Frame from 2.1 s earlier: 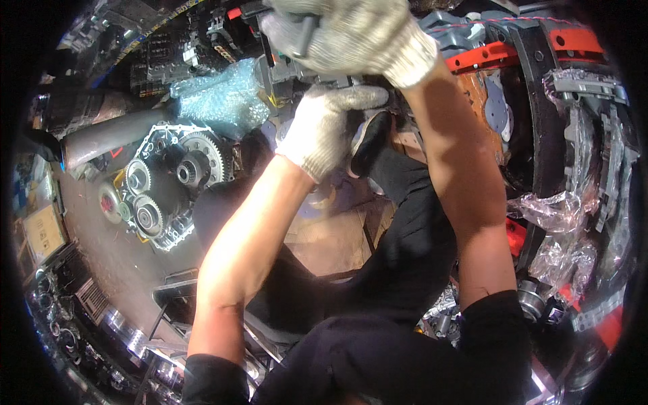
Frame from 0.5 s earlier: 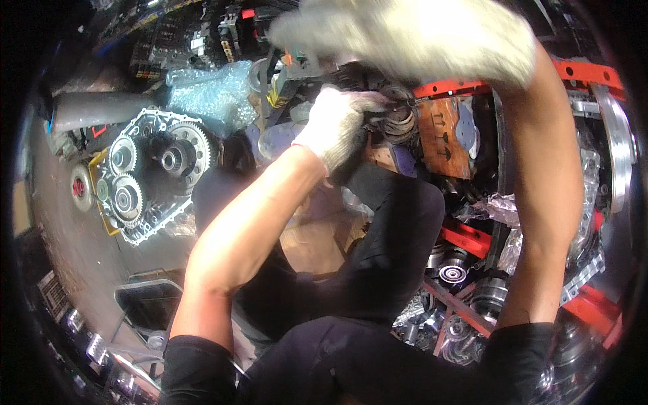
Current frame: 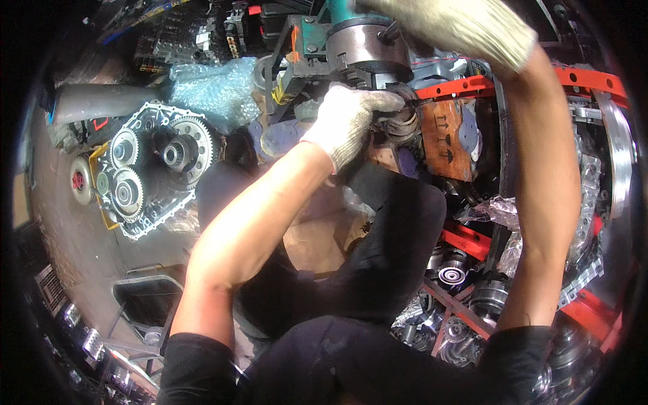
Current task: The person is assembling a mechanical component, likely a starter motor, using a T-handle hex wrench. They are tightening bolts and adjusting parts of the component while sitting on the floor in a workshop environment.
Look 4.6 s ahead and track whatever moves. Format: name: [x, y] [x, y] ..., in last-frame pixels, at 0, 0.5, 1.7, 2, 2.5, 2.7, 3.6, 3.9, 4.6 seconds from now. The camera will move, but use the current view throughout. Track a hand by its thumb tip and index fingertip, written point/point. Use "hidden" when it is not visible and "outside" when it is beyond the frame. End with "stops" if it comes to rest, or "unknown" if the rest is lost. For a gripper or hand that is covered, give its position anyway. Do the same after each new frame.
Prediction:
T-handle chuck wrench: [391, 31] hidden hidden [400, 28] stops
steel lathe chuck: [367, 54] [366, 70] [364, 60] [367, 52] [368, 50] [364, 54] [369, 52] stops
right hand: outside/[372, 2] [398, 27]/[387, 27] [390, 4]/[369, 24] outside/[404, 13] outside/[398, 12] [371, 14]/[376, 39] [421, 20]/[401, 28] outside/[382, 1] outside/[393, 13]

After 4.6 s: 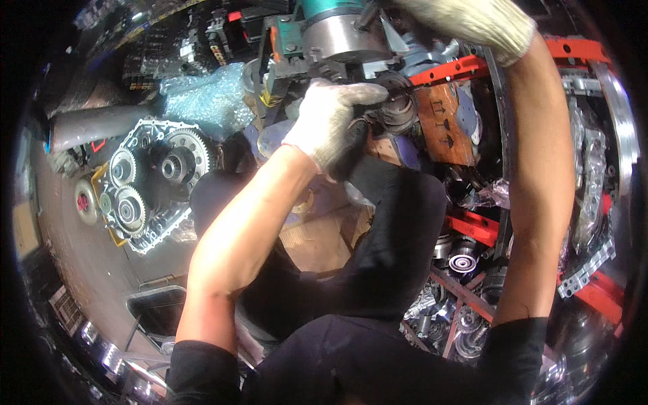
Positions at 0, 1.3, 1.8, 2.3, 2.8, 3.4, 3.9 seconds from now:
T-handle chuck wrench: [371, 12] [365, 16] [369, 13] [366, 10] [369, 14] [364, 17] [359, 21]
steel lathe chuck: [345, 42] [343, 42] [344, 43] [345, 41] [344, 40] [348, 57] [345, 43]
left hand: [371, 92]/[381, 94] [382, 99]/[385, 79] [377, 100]/[381, 83] [375, 106]/[384, 83] [377, 90]/[386, 86] stops
right hand: outside/[361, 0] [392, 0]/outside outside/[395, 11] outside/[369, 8] outside [347, 19]/[306, 1] outside/[343, 12]

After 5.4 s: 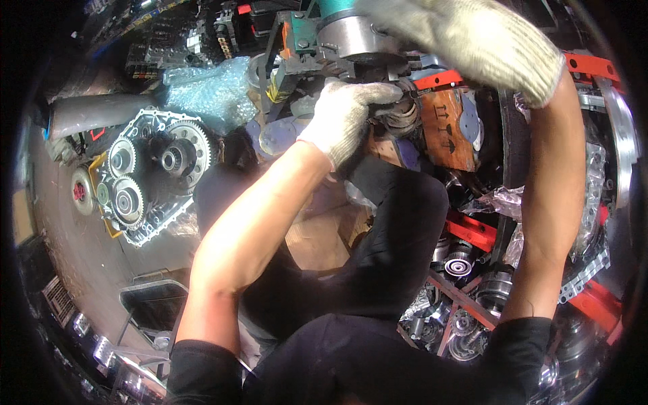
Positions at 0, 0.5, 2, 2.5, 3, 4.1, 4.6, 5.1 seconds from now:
steel lathe chuck: [358, 42] [361, 42] [370, 47] [368, 62] [367, 58] [361, 44] [360, 42] [354, 47]
left hand: [382, 92]/[393, 90] [383, 98]/[393, 92] [384, 107]/[397, 94] [381, 107]/[393, 90] [382, 106]/[395, 93] [381, 93]/[391, 89] [382, 104]/[393, 90] [387, 95]/[394, 91]
right hand: [368, 9]/[400, 31] [372, 26]/[397, 24] [410, 30]/[441, 67] [389, 58]/[426, 70] outside [407, 8]/[435, 9] [386, 36]/[412, 45] [361, 43]/[378, 43]

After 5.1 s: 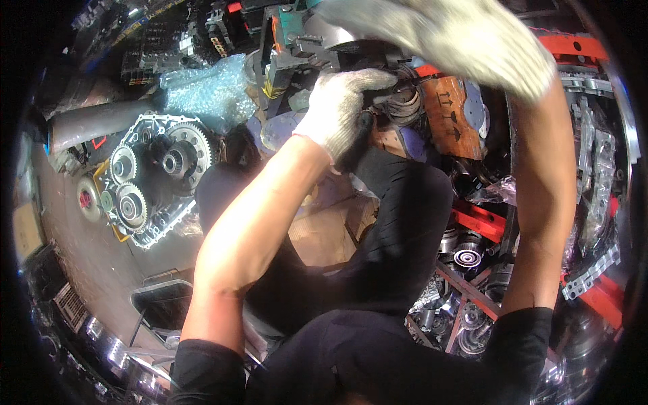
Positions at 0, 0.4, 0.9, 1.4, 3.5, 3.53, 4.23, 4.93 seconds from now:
T-handle chuck wrench: [369, 9] [371, 5] [375, 3] hidden outside outside [376, 0] [374, 3]
left hand: [382, 84]/[391, 80] [378, 80]/[387, 77] [381, 87]/[390, 81] [377, 85]/[386, 81] [300, 59]/[347, 59] [300, 59]/[347, 59] [304, 59]/[353, 58] [303, 57]/[354, 59]
right hand: [337, 31]/[363, 30] outside [456, 6]/[427, 10] [384, 39]/outside [361, 32]/[422, 48] [369, 23]/[427, 46] [350, 35]/[373, 33] [395, 12]/[392, 8]

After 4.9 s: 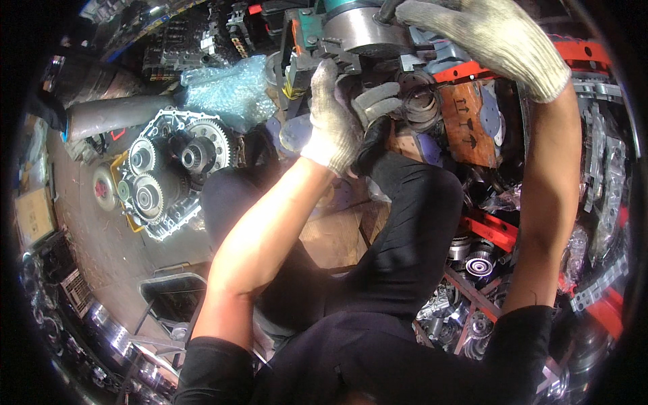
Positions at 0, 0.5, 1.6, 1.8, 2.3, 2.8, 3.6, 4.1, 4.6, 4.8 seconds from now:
T-handle chuck wrench: [389, 8] [392, 9] [380, 9] [377, 11] [360, 9] [386, 12] [385, 10] [388, 4] outside outside
left hand: [322, 59]/[372, 63] [321, 58]/[372, 64] [319, 58]/[372, 71] [319, 58]/[369, 72] [308, 57]/[367, 69] [314, 58]/[368, 70] stops
right hand: [408, 17]/[406, 13] [443, 24]/[417, 10] [441, 52]/[432, 38] [433, 59]/[428, 45] [432, 54]/[418, 42] outside outside [408, 33]/[390, 33] outside outside

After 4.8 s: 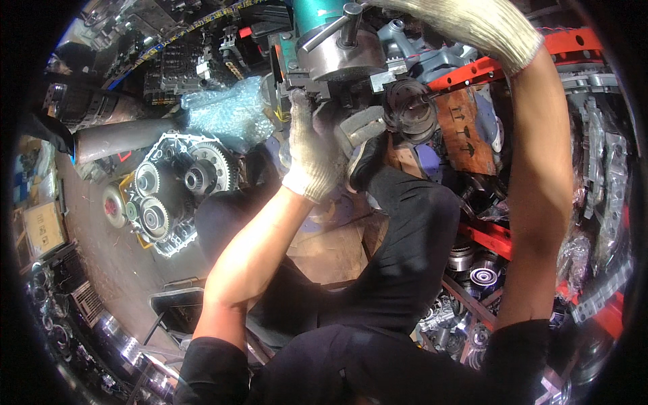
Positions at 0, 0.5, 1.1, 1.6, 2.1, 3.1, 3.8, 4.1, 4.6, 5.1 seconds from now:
T-handle chuck wrench: [350, 17] [362, 19] [362, 19] [362, 19] [358, 25] [350, 39] [356, 28] [352, 34] [371, 17] hidden
steel lathe chuck: [342, 57] [341, 54] [341, 56] [341, 56] [331, 57] [338, 56] [338, 54] [336, 54] [341, 57] [326, 55]
left hand: [289, 91]/[352, 87] [287, 93]/[343, 93] [293, 92]/[334, 91] [294, 90]/[339, 87] [296, 89]/[344, 91] [291, 87]/[343, 85] [296, 85]/[340, 82] [295, 85]/[345, 82] [297, 84]/[346, 82] [300, 85]/[341, 80]
right hand: outside [426, 75]/[422, 70] [322, 105]/[414, 57] [334, 98]/[409, 57] [334, 54]/[300, 27] [355, 15]/[356, 11] [418, 59]/[395, 46] [386, 58]/[389, 41] [395, 9]/[427, 31] [308, 47]/[291, 30]

